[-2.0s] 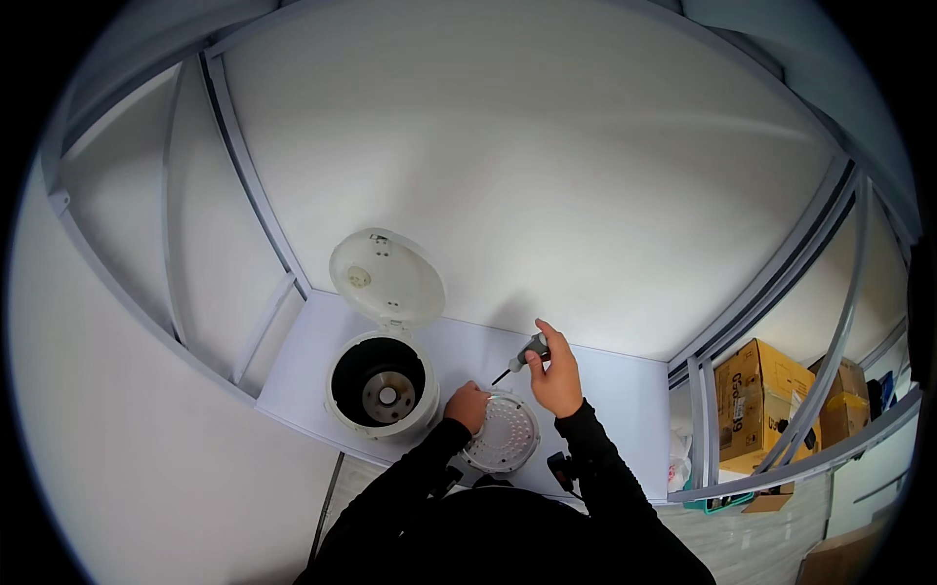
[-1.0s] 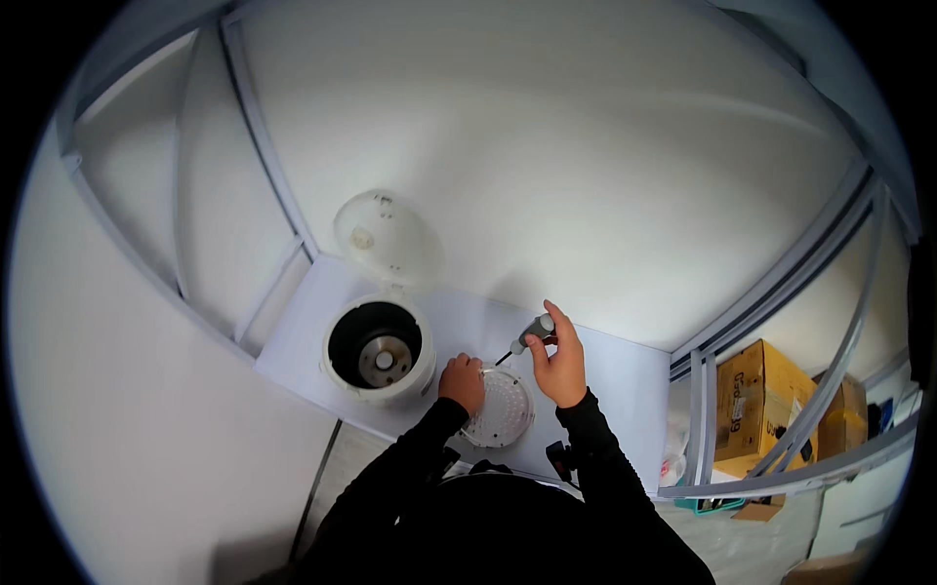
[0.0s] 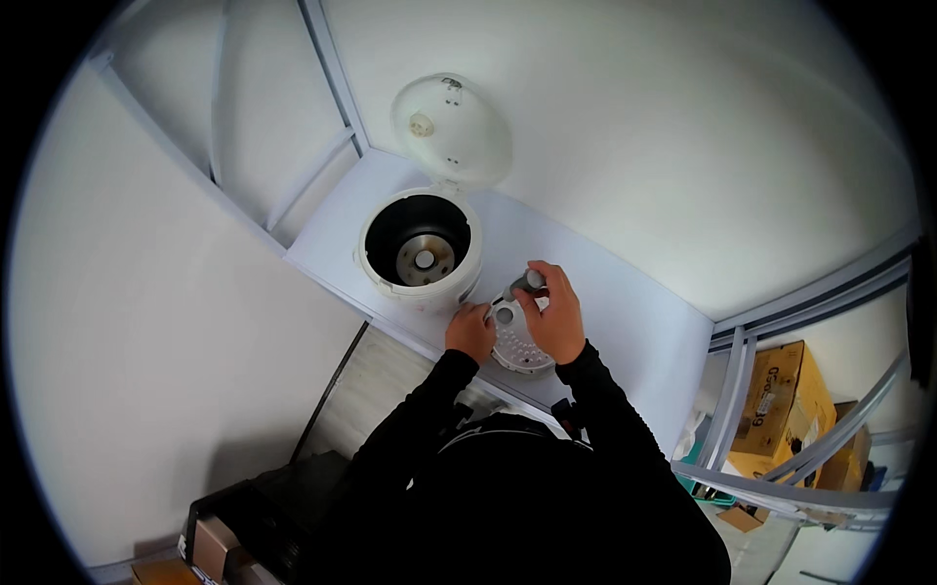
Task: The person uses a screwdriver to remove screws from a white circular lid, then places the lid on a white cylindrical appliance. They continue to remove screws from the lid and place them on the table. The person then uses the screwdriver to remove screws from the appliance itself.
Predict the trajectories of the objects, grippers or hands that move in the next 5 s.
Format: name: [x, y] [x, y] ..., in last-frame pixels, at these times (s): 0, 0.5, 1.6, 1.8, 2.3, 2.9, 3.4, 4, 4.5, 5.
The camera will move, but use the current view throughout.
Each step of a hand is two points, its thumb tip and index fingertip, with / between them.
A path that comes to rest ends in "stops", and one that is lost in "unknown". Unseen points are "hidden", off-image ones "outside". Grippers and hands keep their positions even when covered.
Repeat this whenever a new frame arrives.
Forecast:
grey-handled screwdriver: [521, 287] [519, 292] [507, 291] [503, 288] [500, 284] [495, 284] [498, 282] [502, 281] stops
right hand: [520, 291]/[530, 263] [515, 297]/[528, 272] [500, 294]/[517, 267] [502, 299]/[504, 267] [500, 285]/[500, 257] [503, 279]/[499, 252] [506, 282]/[499, 255] [496, 280]/[497, 254] [504, 280]/[497, 249] [495, 282]/[497, 248]

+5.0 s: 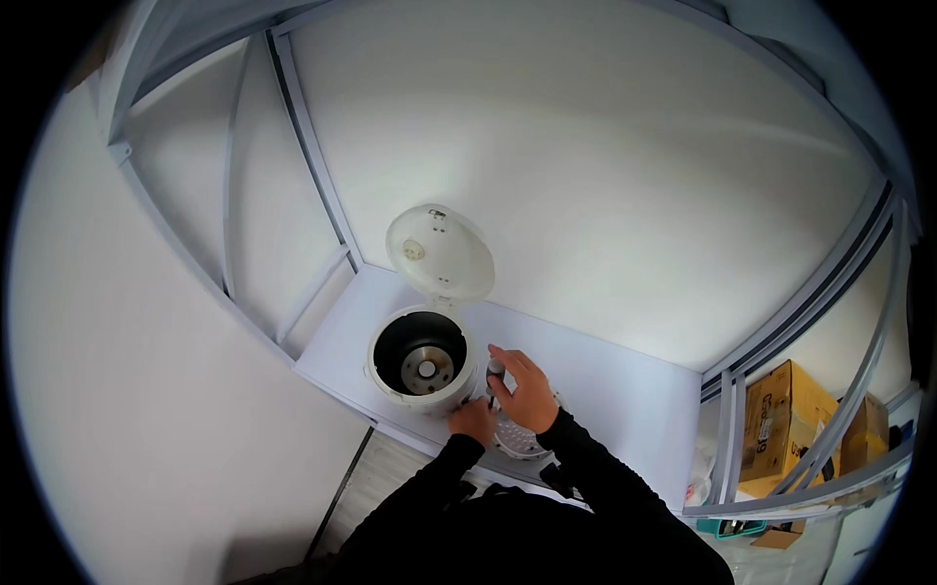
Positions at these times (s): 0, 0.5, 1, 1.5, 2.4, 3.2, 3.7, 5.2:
grey-handled screwdriver: [495, 374] [491, 378] [494, 376] [506, 367] [539, 364] [547, 385] [534, 422] [511, 433]
left hand: [494, 409]/[485, 408] [494, 408]/[485, 405] [490, 407]/[482, 405] [488, 407]/[483, 404] [496, 421]/[495, 419] [493, 437]/[496, 432] [496, 448]/[501, 442] [501, 446]/[502, 441]
right hand: [491, 382]/[489, 353] [486, 385]/[486, 356] [491, 383]/[490, 352] [507, 369]/[511, 336] [541, 364]/[548, 338] [542, 388]/[554, 368] [524, 421]/[544, 403] [505, 438]/[519, 409]

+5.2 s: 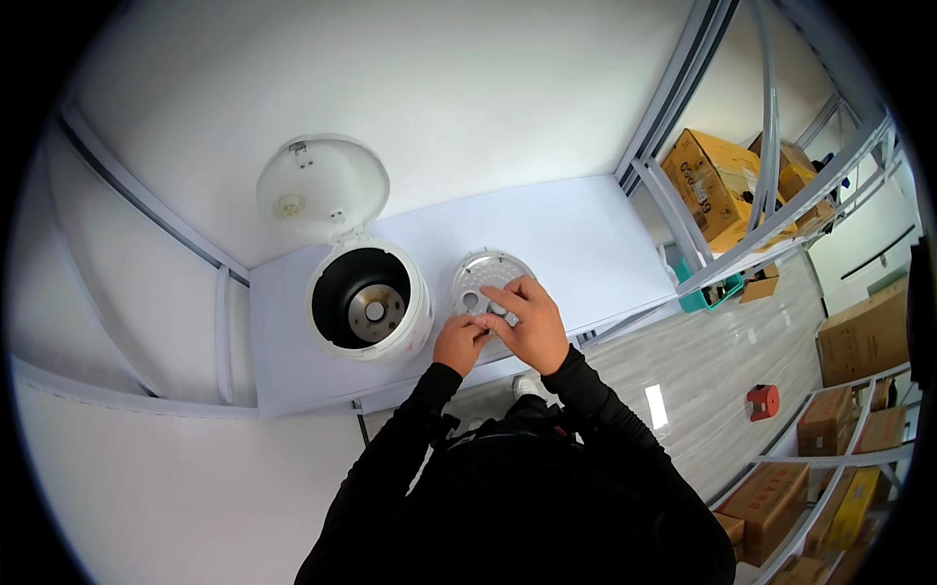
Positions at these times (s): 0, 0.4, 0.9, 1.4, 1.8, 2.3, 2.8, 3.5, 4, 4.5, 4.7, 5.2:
grey-handled screwdriver: [495, 309] [490, 306] [489, 304] [489, 305] [488, 302] [491, 298] [489, 299] [491, 297] [505, 286] [553, 270] [590, 265] [543, 296]
left hand: [486, 337]/[484, 331] [485, 337]/[481, 332] [486, 337]/[483, 331] [484, 338]/[483, 332] [484, 338]/[484, 331] [485, 339]/[485, 332] [485, 339]/[483, 332] [484, 339]/[483, 331] [483, 337]/[482, 333] [484, 337]/[482, 331] [482, 336]/[474, 321] [496, 343]/[456, 301]
right hand: [492, 319]/[487, 281] [491, 315]/[484, 279] [483, 316]/[481, 287] [489, 311]/[483, 285] [491, 311]/[482, 285] [491, 308]/[482, 279] [491, 309]/[480, 283] [491, 308]/[484, 275] [506, 293]/[509, 258] [554, 272]/[577, 239] [577, 269]/[595, 239] [537, 304]/[544, 275]

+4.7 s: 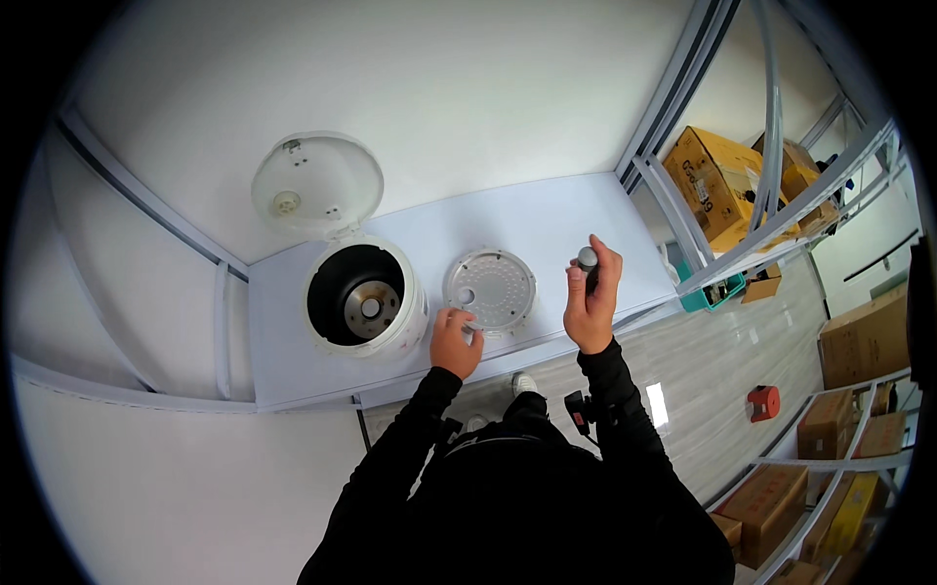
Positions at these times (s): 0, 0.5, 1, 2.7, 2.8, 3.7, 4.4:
grey-handled screwdriver: [586, 263] [541, 293] [536, 296] [596, 274] [595, 273] [629, 242] [539, 245]
round dimpled metal inner lid: [490, 290] [491, 290] [489, 289] [559, 272] [560, 272] [572, 264] [572, 264]
left hand: [478, 333]/[470, 318] [493, 340]/[452, 297] [490, 336]/[450, 297] [559, 315]/[530, 283] [559, 315]/[529, 282] [549, 311]/[531, 293] [505, 297]/[497, 287]
right hand: [573, 267]/[591, 237] [535, 301]/[542, 273] [527, 307]/[531, 279] [593, 282]/[591, 262] [592, 282]/[590, 263] [615, 246]/[614, 227] [541, 273]/[546, 243]

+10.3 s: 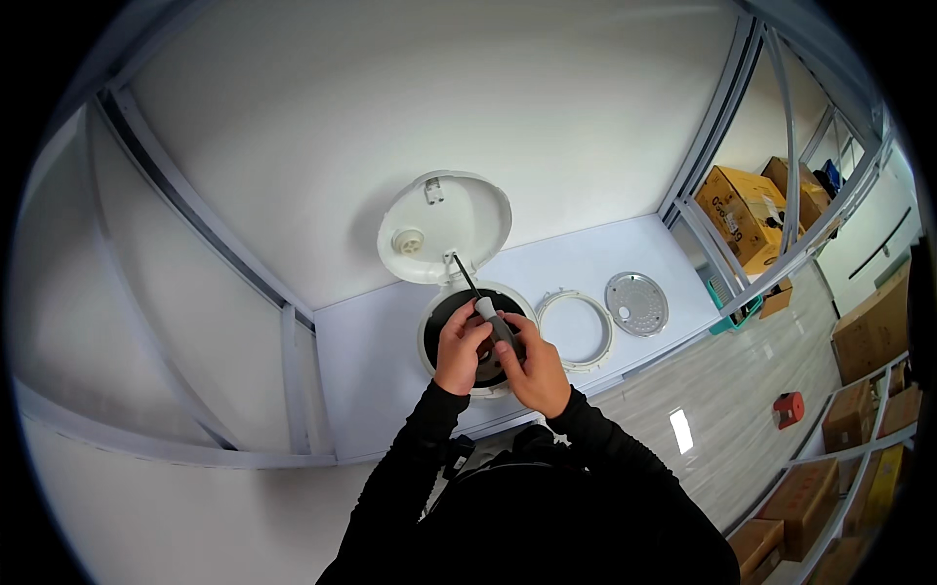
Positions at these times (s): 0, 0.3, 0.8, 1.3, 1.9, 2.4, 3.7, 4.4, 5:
grey-handled screwdriver: [488, 312] [490, 311] [490, 310] [498, 310] [514, 329] [509, 305] [490, 308] [484, 312] [481, 312]
left hand: [489, 317]/[487, 300] [489, 317]/[483, 295] [494, 322]/[485, 297] [470, 300]/[469, 287] [438, 284]/[443, 285] [473, 324]/[477, 321] [479, 308]/[482, 312] [479, 304]/[484, 320] [474, 306]/[485, 322]
right hand: [494, 354]/[505, 321] [490, 355]/[509, 313] [493, 349]/[510, 311] [511, 341]/[515, 312] [540, 353]/[535, 326] [523, 336]/[525, 310] [502, 337]/[508, 313] [493, 349]/[496, 310] [486, 353]/[498, 311]

